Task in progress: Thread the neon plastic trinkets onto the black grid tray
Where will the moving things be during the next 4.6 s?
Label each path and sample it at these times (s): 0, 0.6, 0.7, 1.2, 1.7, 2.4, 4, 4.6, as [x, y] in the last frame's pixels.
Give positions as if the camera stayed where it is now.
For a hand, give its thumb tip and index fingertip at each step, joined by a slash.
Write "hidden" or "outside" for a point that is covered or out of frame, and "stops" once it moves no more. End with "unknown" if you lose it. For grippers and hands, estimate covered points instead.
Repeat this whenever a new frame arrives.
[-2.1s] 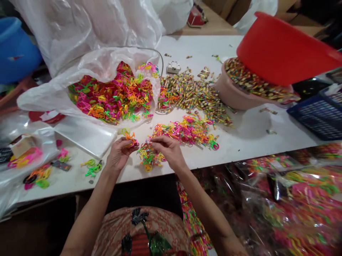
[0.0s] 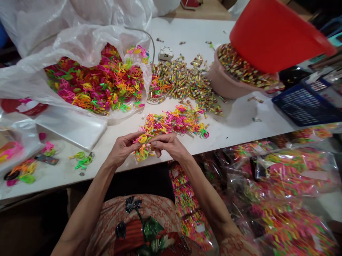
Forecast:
orange and yellow trinket bunch: [142, 139] [144, 143] [144, 146] [147, 148] [182, 143] [163, 142] [161, 141] [159, 143]
left hand: [144, 144]/[145, 132] [146, 148]/[147, 137] [145, 150]/[147, 139] [148, 152]/[150, 140] [156, 150]/[147, 129] [125, 148]/[124, 137] [52, 218]/[59, 208] [35, 249]/[36, 239]
right hand: [151, 144]/[148, 144] [151, 149]/[148, 149] [152, 151]/[149, 151] [149, 158]/[146, 157] [182, 150]/[181, 149] [158, 143]/[161, 142] [151, 142]/[156, 138] [151, 143]/[157, 146]

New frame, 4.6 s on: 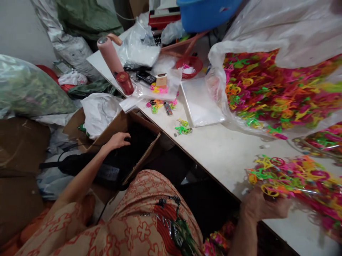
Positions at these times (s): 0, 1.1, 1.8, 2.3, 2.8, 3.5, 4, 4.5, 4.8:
black plastic grid tray: hidden [226, 169] [229, 166] [229, 162] [227, 170] [235, 174] [248, 172] stops
orange and yellow trinket bunch: [273, 189] [272, 187] [268, 177] [260, 174] [234, 188] [261, 187] [258, 169] [231, 150] [234, 151]
left hand: [128, 143]/[130, 139] [219, 159]/[214, 138] [211, 159]/[207, 150] [211, 159]/[205, 154] [199, 163]/[212, 157] [210, 165]/[217, 157] [214, 162]/[225, 149] [212, 161]/[231, 134] [211, 162]/[231, 134]
right hand: [258, 179]/[264, 188] [262, 187]/[264, 193] [250, 174]/[255, 174] [244, 169]/[247, 171] [235, 187]/[232, 187] [249, 183]/[251, 188] [244, 160]/[244, 164] [222, 147]/[223, 150] [224, 148]/[223, 150]

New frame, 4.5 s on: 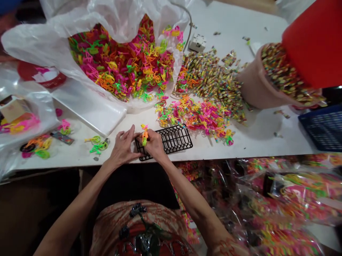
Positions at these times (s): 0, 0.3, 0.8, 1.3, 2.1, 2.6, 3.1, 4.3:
orange and yellow trinket bunch: [145, 134] [146, 134] [144, 138] [139, 140] [135, 139] [136, 138] [137, 140] [137, 137]
yellow and magenta trinket bunch: hidden hidden hidden [180, 119] [156, 140] [158, 148] [151, 155] [141, 156]
left hand: [142, 153]/[132, 124] [142, 153]/[133, 125] [143, 152]/[133, 125] [137, 145]/[139, 133] [136, 141]/[138, 139] stops
right hand: [138, 137]/[140, 139] [138, 138]/[140, 140] [139, 139]/[139, 141] [178, 124]/[174, 124] [156, 149]/[158, 146] [149, 152]/[153, 153] [144, 157]/[146, 160] [143, 157]/[141, 159]

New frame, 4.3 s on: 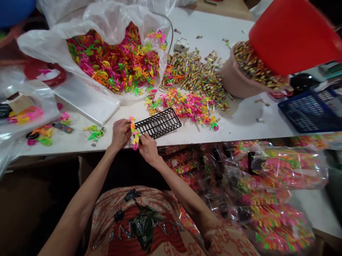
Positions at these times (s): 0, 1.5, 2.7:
black plastic grid tray: [157, 125] [154, 131] [160, 129]
yellow and magenta trinket bunch: [136, 140] [138, 146] [139, 148]

